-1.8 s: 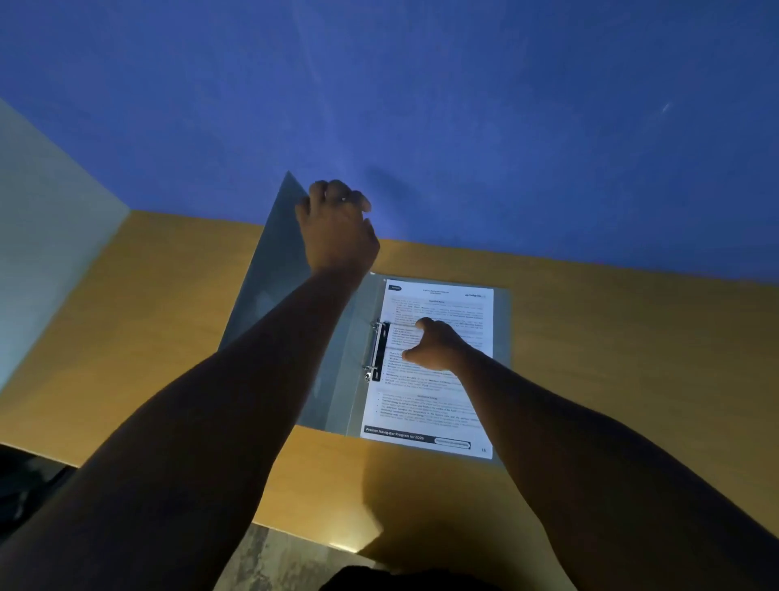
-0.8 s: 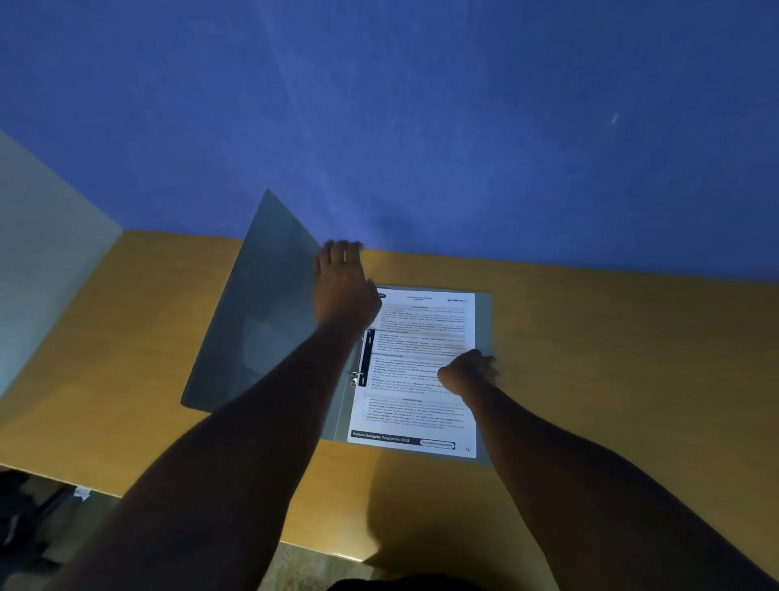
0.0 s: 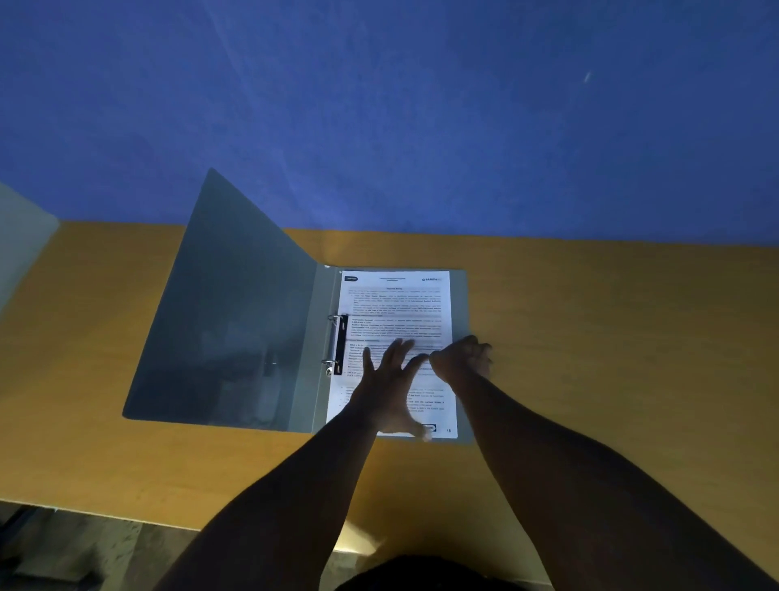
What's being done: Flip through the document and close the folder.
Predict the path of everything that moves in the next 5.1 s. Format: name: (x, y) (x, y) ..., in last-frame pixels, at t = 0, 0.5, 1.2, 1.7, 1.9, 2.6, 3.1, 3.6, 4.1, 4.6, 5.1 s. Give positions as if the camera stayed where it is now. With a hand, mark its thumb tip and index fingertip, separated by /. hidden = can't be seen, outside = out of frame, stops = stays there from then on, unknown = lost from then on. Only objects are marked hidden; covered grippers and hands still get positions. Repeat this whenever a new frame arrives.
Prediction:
punched printed document: (393, 347) (394, 348) (386, 343) (376, 350) (372, 350) (369, 352) (375, 353) (387, 351) (385, 349) (379, 350) (385, 350)
left hand: (430, 436)/(426, 352) (440, 441)/(427, 346) (437, 395)/(393, 326) (408, 321)/(390, 312) (398, 305)/(390, 306) (395, 311)/(397, 311) (396, 319)/(396, 318) (366, 331)/(368, 319) (347, 307)/(343, 311) (321, 316)/(312, 306) (347, 322)/(358, 314)
right hand: (438, 356)/(469, 346) (431, 351)/(463, 345) (430, 327)/(414, 345) (411, 318)/(395, 332) (404, 325)/(393, 328) (399, 332)/(394, 318) (400, 328)/(397, 320) (418, 327)/(422, 323) (438, 338)/(447, 304) (440, 339)/(426, 338) (399, 332)/(412, 335)

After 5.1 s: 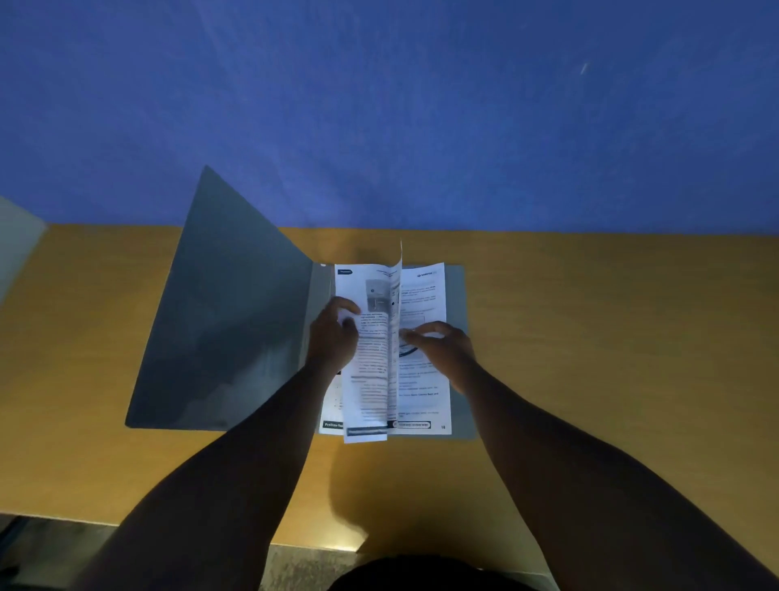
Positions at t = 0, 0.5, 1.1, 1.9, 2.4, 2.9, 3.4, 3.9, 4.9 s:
left hand: (347, 321)/(358, 313) (378, 313)/(372, 323) (349, 314)/(339, 302) (401, 305)/(391, 306) (394, 309)/(391, 309) (393, 302)/(382, 321) (310, 298)/(306, 296) (315, 298)/(309, 295) (336, 269)/(336, 273)
right hand: (400, 330)/(413, 333) (398, 328)/(418, 325) (453, 314)/(445, 323) (422, 311)/(402, 320) (415, 313)/(400, 320) (407, 324)/(410, 317) (443, 332)/(438, 337) (431, 314)/(424, 328) (416, 306)/(411, 322)

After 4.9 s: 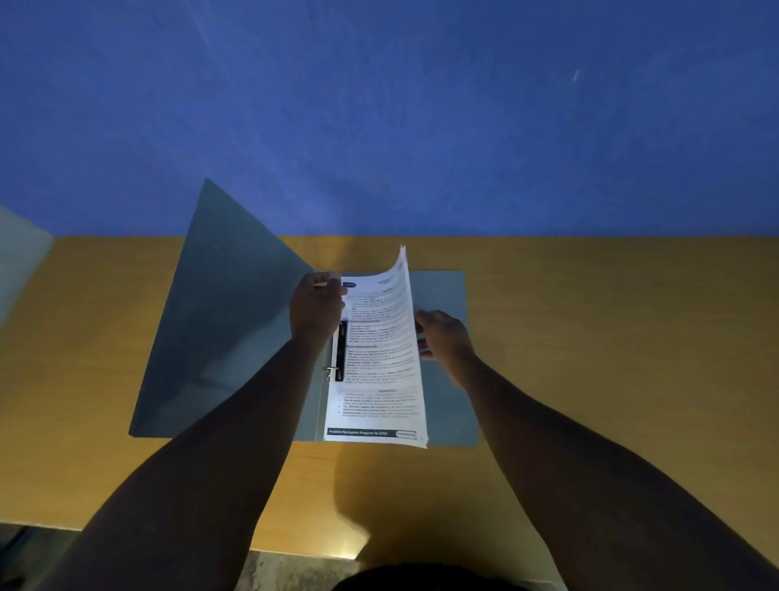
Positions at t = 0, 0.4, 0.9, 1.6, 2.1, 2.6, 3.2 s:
grey ring binder folder: (314, 378) (314, 378) (303, 358) (308, 360) (363, 361) (402, 352) (394, 354)
punched printed document: (377, 356) (390, 357) (398, 361) stops
left hand: (336, 277)/(336, 281) (316, 232)/(317, 234) (281, 228)/(243, 195) (309, 200)/(230, 166) (399, 196)/(344, 199) (413, 280)/(389, 261) (425, 345)/(412, 320)
right hand: (416, 312)/(411, 328) (447, 328)/(440, 341) (453, 342)/(454, 345) (452, 345)/(450, 351) (459, 344)/(450, 350) (474, 321)/(466, 346) (464, 358)/(465, 340)

